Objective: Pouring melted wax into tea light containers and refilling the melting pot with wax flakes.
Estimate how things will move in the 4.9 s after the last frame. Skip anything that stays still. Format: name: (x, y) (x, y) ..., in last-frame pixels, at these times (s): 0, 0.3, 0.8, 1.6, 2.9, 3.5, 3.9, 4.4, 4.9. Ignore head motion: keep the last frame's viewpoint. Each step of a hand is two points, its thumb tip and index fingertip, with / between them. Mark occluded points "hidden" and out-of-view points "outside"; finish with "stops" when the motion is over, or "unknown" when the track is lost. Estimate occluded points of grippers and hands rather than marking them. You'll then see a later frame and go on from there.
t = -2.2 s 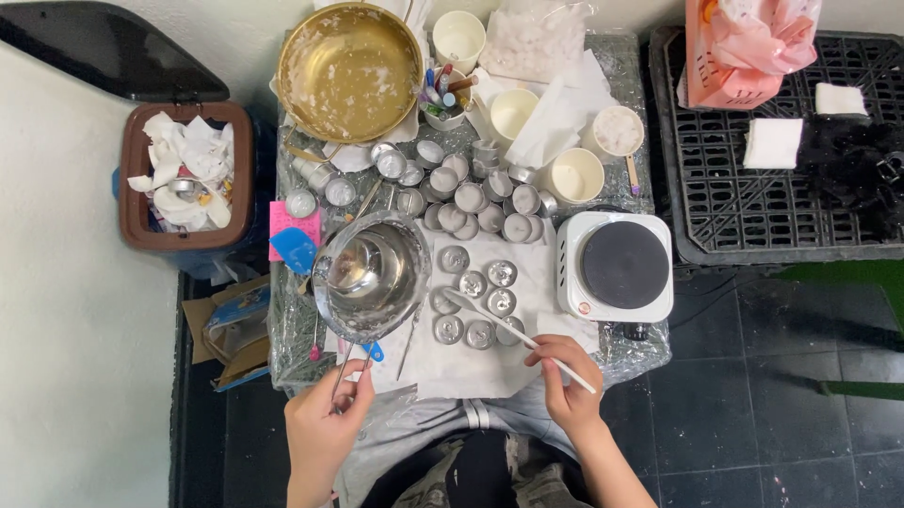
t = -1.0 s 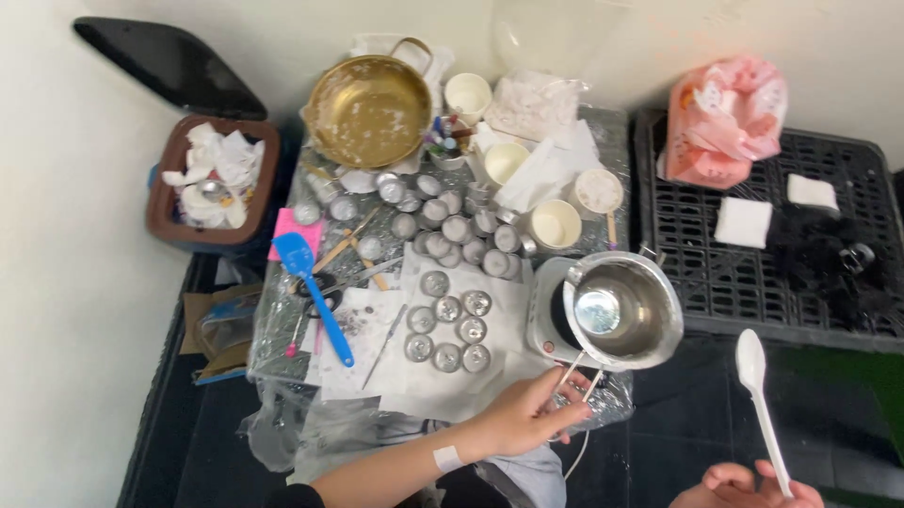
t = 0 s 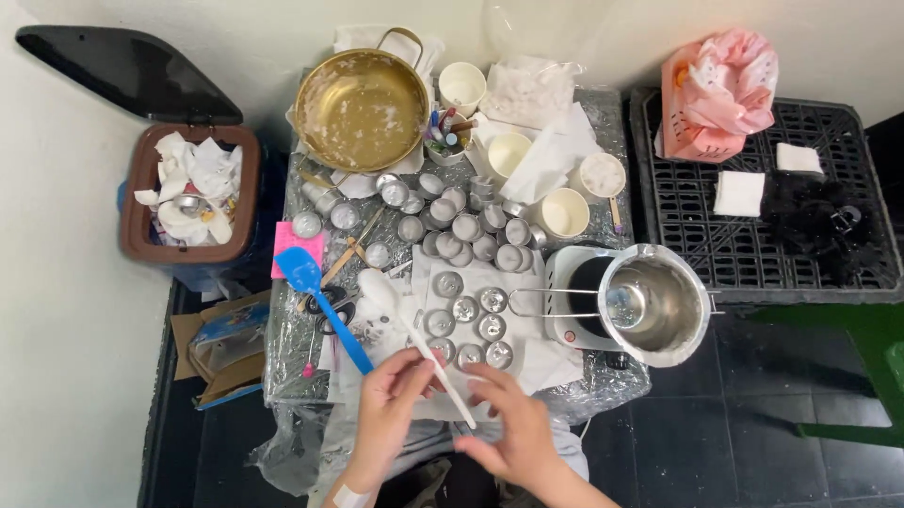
white plastic spoon: (418, 344) (344, 332) (342, 312) (347, 302) (336, 311) stops
left hand: (426, 369)/(435, 355) (354, 355)/(352, 342) (347, 327)/(338, 317) (349, 338)/(329, 341) (381, 354)/(382, 341) (390, 358)/(388, 348) (394, 357)/(388, 350) (384, 353)/(381, 352) (408, 363)/(404, 364)
right hand: (458, 428)/(474, 379) (507, 325)/(542, 273) (570, 382)/(580, 364) (723, 430)/(743, 434) (606, 435)/(621, 432) (655, 420)/(673, 421) (534, 405)/(540, 391) (525, 385)/(535, 367) (499, 384)/(501, 370)

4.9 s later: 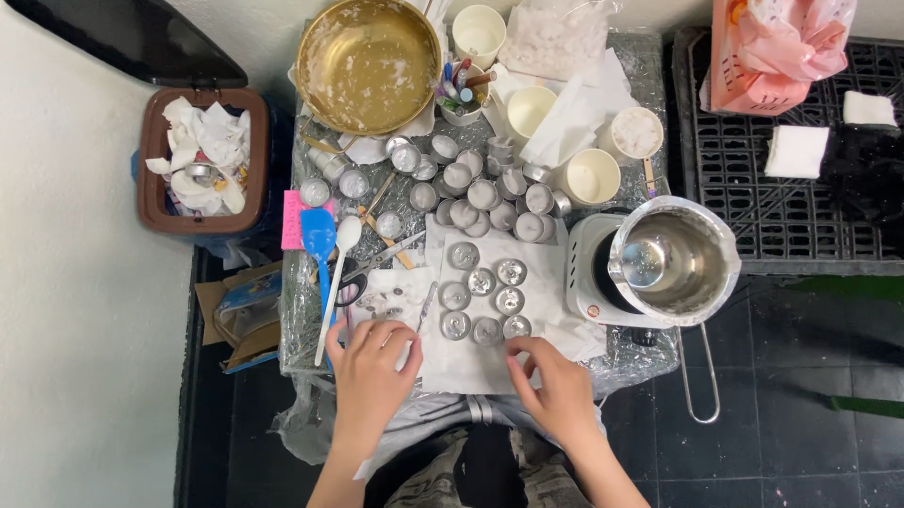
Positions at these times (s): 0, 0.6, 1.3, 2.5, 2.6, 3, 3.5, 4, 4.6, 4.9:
left hand: (415, 341)/(411, 341) (420, 309)/(417, 296) (413, 309)/(407, 297) (473, 277)/(471, 259) (426, 296)/(423, 280) (403, 329)/(396, 311) (390, 323)/(389, 306) (386, 324)/(387, 299) (469, 283)/(462, 254) (611, 179)/(620, 141)
right hand: (510, 362)/(513, 347) (519, 369)/(521, 355) (523, 370)/(526, 354) (545, 368)/(549, 352) (545, 368)/(548, 350) (543, 365)/(546, 341) (543, 363)/(548, 340) (543, 365)/(547, 340) (535, 359)/(538, 339) (532, 360)/(533, 351)

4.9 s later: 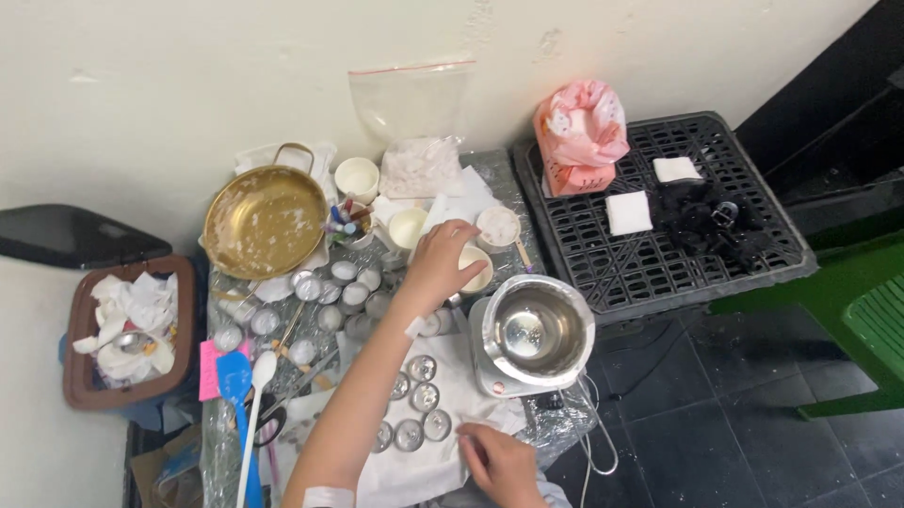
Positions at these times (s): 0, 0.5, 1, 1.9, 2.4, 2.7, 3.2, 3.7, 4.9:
paper cup of wax flakes: (496, 227) (503, 217) (499, 310) (579, 330) (586, 314) (583, 314) (591, 317) (590, 319) (580, 323)
left hand: (482, 265)/(480, 236) (503, 249)/(493, 201) (506, 348)/(493, 267) (590, 371)/(577, 293) (561, 337)/(548, 306) (574, 348)/(558, 310) (559, 340)/(561, 319) (597, 338)/(607, 298) (596, 343)/(597, 315)
right hand: (464, 441)/(463, 431) (466, 439)/(464, 434) (493, 456)/(491, 426) (575, 362)/(604, 296) (576, 348)/(610, 283) (577, 350)/(605, 284) (583, 349)/(614, 286) (585, 351)/(612, 285) (586, 348)/(603, 291)

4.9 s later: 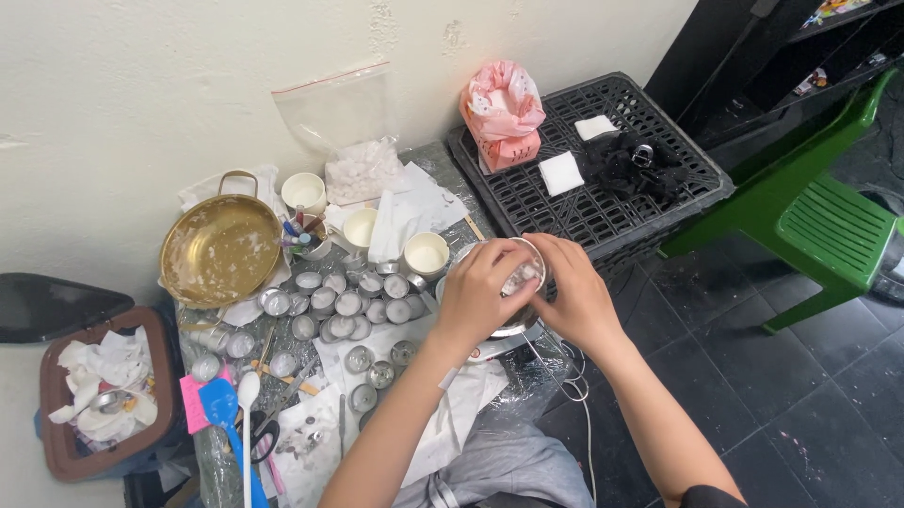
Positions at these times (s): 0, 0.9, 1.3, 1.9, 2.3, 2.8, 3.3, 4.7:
paper cup of wax flakes: (517, 268) (513, 264) (519, 256) (516, 255) (512, 255) (503, 267) (499, 276) (486, 268)
left hand: (534, 282)/(529, 258) (527, 280)/(528, 256) (526, 279)/(527, 257) (526, 271)/(533, 240) (518, 296)/(530, 273) (493, 270)/(486, 246) (483, 262)/(478, 254) (493, 302)/(476, 235)
right hand: (530, 291)/(529, 237) (532, 290)/(526, 236) (531, 288)/(532, 230) (525, 282)/(529, 227) (524, 284)/(523, 226) (517, 292)/(511, 233) (510, 301)/(502, 244) (497, 279)/(500, 267)

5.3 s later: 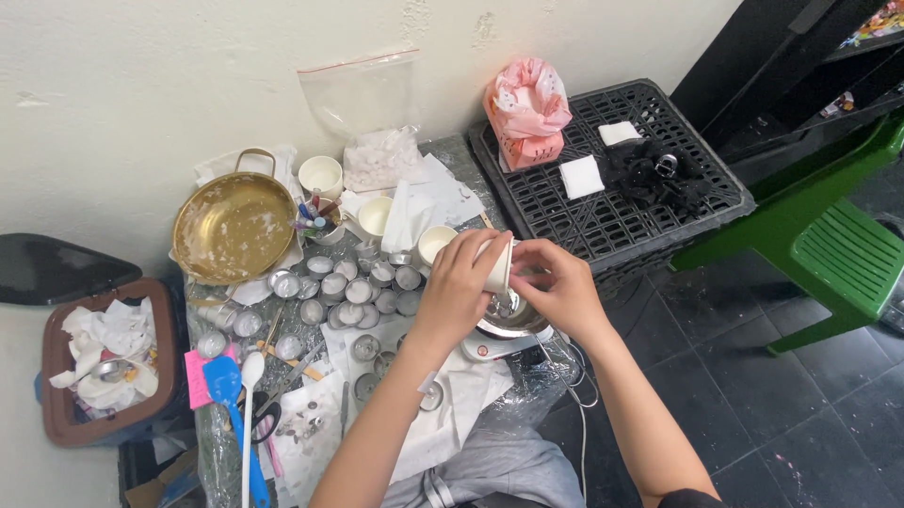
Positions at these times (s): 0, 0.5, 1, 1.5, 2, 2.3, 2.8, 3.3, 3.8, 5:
right hand: (509, 280)/(511, 251) (517, 272)/(515, 249) (517, 264)/(515, 253) (514, 269)/(513, 242) (519, 267)/(516, 248) (521, 264)/(517, 251) (529, 265)/(523, 245) (513, 275)/(508, 248) (518, 267)/(515, 248) (521, 274)/(519, 259)

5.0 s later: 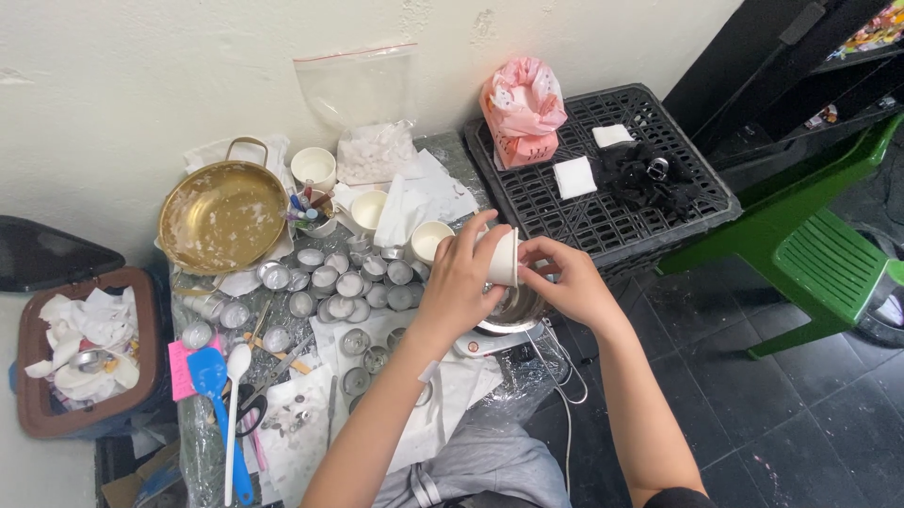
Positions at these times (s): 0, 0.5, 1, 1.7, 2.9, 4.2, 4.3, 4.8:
paper cup of wax flakes: (497, 257) (498, 262) (499, 263) (500, 264) (508, 255) (502, 276) (501, 276) (493, 266)
left hand: (500, 289)/(506, 229) (502, 287)/(500, 230) (492, 284)/(500, 231) (489, 288)/(507, 237) (517, 288)/(491, 221) (501, 311)/(492, 226) (501, 312)/(489, 225) (495, 301)/(474, 211)
right hand: (519, 273)/(517, 257) (515, 274)/(519, 265) (506, 281)/(511, 271) (520, 270)/(525, 258) (507, 299)/(525, 225) (514, 285)/(524, 229) (520, 283)/(525, 228) (536, 272)/(525, 248)

